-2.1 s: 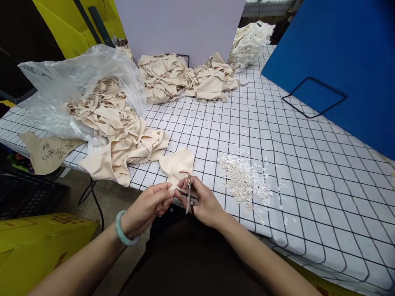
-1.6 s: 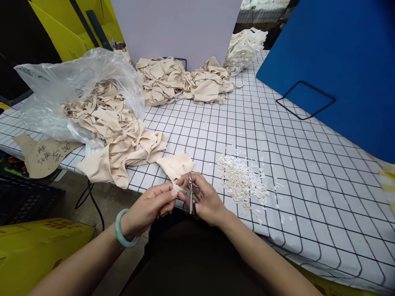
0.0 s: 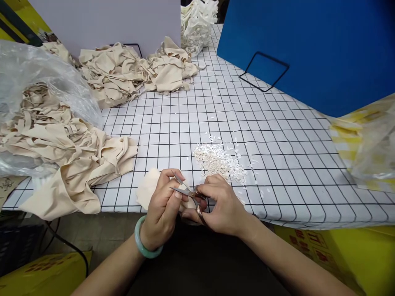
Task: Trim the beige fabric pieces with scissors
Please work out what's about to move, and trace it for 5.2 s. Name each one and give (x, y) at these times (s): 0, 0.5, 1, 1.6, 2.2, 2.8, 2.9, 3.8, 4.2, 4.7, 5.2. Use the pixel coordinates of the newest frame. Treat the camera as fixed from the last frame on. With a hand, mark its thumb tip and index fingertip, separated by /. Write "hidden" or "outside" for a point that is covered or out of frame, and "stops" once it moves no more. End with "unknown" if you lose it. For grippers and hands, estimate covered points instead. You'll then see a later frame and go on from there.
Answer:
metal scissors: (193, 196) (211, 195) (190, 206) (166, 68) (181, 117) (172, 110) (184, 61) (207, 111) (217, 134) (157, 140) (165, 168)
beige fabric piece: (150, 189) (169, 184) (174, 189) (124, 14) hidden hidden hidden hidden hidden hidden hidden
beige fabric piece: (114, 158) (114, 158) (114, 158) (114, 158) (147, 146) (146, 140) (155, 114) (141, 126) (147, 151) (149, 149) (138, 167)
left hand: (178, 190)/(188, 204) (201, 187)/(207, 202) (161, 206)/(169, 188) (162, 127)/(163, 116) (118, 165)/(116, 150) (94, 110)/(98, 114) (46, 79)/(50, 88) (128, 144)/(125, 140) (124, 168)/(122, 160) (139, 162)/(142, 148) (149, 193)/(151, 198)
right hand: (180, 212)/(203, 209) (201, 200)/(222, 212) (195, 216)/(189, 196) (155, 85)/(161, 76) (170, 128)/(176, 125) (165, 115)/(167, 113) (170, 80)/(174, 73) unknown

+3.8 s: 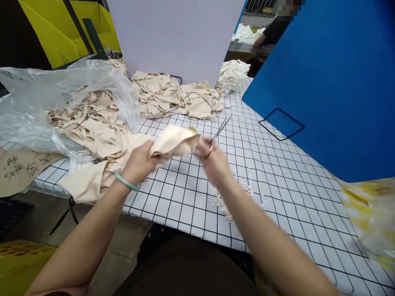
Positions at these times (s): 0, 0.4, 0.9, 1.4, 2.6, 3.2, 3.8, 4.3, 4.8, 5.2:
metal scissors: (237, 147) (243, 168) (185, 157) (188, 184) (197, 208) (197, 228) (189, 215) (207, 216) stops
beige fabric piece: (175, 141) (170, 163) (173, 162) (164, 175) (161, 183) (168, 184) (158, 185) (169, 187) stops
left hand: (164, 154)/(161, 150) (151, 173)/(150, 165) (164, 171)/(169, 160) (175, 202)/(176, 208) (180, 205)/(185, 218) (169, 199)/(174, 211) (178, 198)/(187, 211) (197, 208)/(201, 222) (200, 209)/(202, 224) (201, 211)/(206, 225)

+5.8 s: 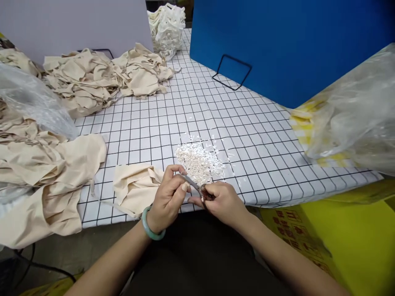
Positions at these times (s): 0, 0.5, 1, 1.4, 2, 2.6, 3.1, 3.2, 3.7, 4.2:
metal scissors: (199, 189) (201, 164) (148, 192) (154, 188) (169, 186) (151, 202) (162, 211) (162, 211) (163, 208) (190, 199)
beige fabric piece: (138, 187) (144, 195) (120, 198) (116, 207) (125, 202) (129, 193) (128, 192) (129, 192) (130, 190) (143, 186)
left hand: (185, 183)/(191, 193) (119, 219)/(122, 209) (141, 247)/(147, 242) (125, 233)/(143, 223) (132, 218)/(146, 218) (121, 206)/(137, 215) (137, 213)/(148, 225) (138, 213)/(148, 227) (142, 210)/(155, 224) (179, 193)/(184, 208)
right hand: (189, 194)/(214, 202) (188, 177)/(200, 172) (131, 207)/(138, 201) (127, 209)/(140, 198) (143, 199)/(151, 190) (128, 227)/(142, 210) (147, 241)/(173, 223) (147, 241)/(174, 223) (148, 236)/(178, 220) (175, 214)/(200, 215)

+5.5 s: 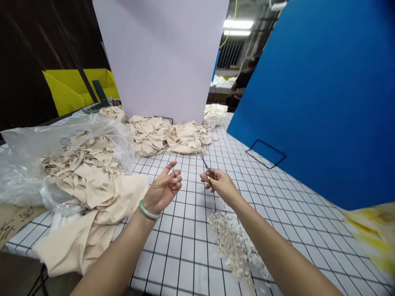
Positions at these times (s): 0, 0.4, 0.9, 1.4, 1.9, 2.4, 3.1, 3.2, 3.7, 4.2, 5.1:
metal scissors: (209, 171) (223, 213) (246, 255) (256, 280) outside outside outside outside (254, 287) (249, 290) outside
left hand: (179, 183)/(180, 166) (194, 224)/(195, 194) (218, 288)/(231, 278) outside outside outside outside outside outside outside outside
right hand: (200, 176)/(204, 180) (214, 217)/(209, 222) (224, 266)/(220, 261) outside outside outside outside outside outside outside outside

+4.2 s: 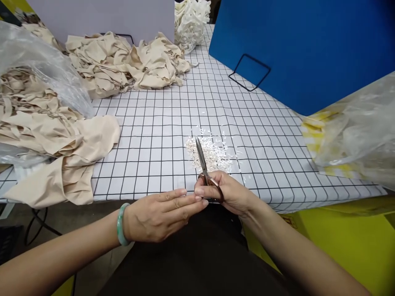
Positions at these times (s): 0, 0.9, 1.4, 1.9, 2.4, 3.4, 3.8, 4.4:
metal scissors: (206, 173) (214, 179) (215, 181) (215, 181) (213, 184) (211, 178) (204, 171) (199, 179)
left hand: (187, 219)/(203, 207) (189, 228)/(204, 219) (187, 230)/(204, 220) (188, 231)/(203, 219) (185, 231)/(204, 222) (187, 230)/(200, 222) (187, 219)/(194, 210) (189, 236)/(193, 223)
right hand: (193, 196)/(196, 195) (201, 204)/(198, 205) (202, 202)/(196, 206) (201, 203)/(196, 206) (200, 211)/(196, 210) (196, 200)/(196, 205) (189, 186)/(196, 194) (182, 197)/(193, 201)

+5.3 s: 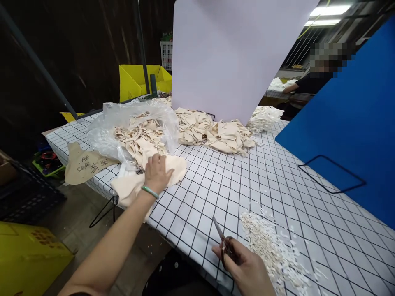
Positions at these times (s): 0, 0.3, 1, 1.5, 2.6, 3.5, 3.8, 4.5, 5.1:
metal scissors: (224, 242) (243, 233) (265, 241) (238, 240) (205, 225) (233, 248) (221, 239) (256, 241) (260, 242)
beige fabric piece: (173, 169) (166, 162) (199, 189) (200, 193) (196, 197) (201, 206) (197, 203) (206, 205) (210, 213)
left hand: (173, 169)/(170, 163) (190, 167)/(191, 170) (204, 222)/(197, 223) (212, 243)/(200, 250) (187, 235)/(191, 249) (205, 230)/(206, 249) (206, 240)/(207, 256) (237, 248)/(240, 271) (252, 257)/(254, 279)
right hand: (214, 245)/(222, 256) (225, 235)/(229, 236) (253, 242)/(252, 242) (254, 244)/(246, 249) (204, 237)/(199, 228) (219, 251)/(221, 248) (214, 246)/(209, 237) (246, 242)/(230, 241) (255, 246)/(241, 227)

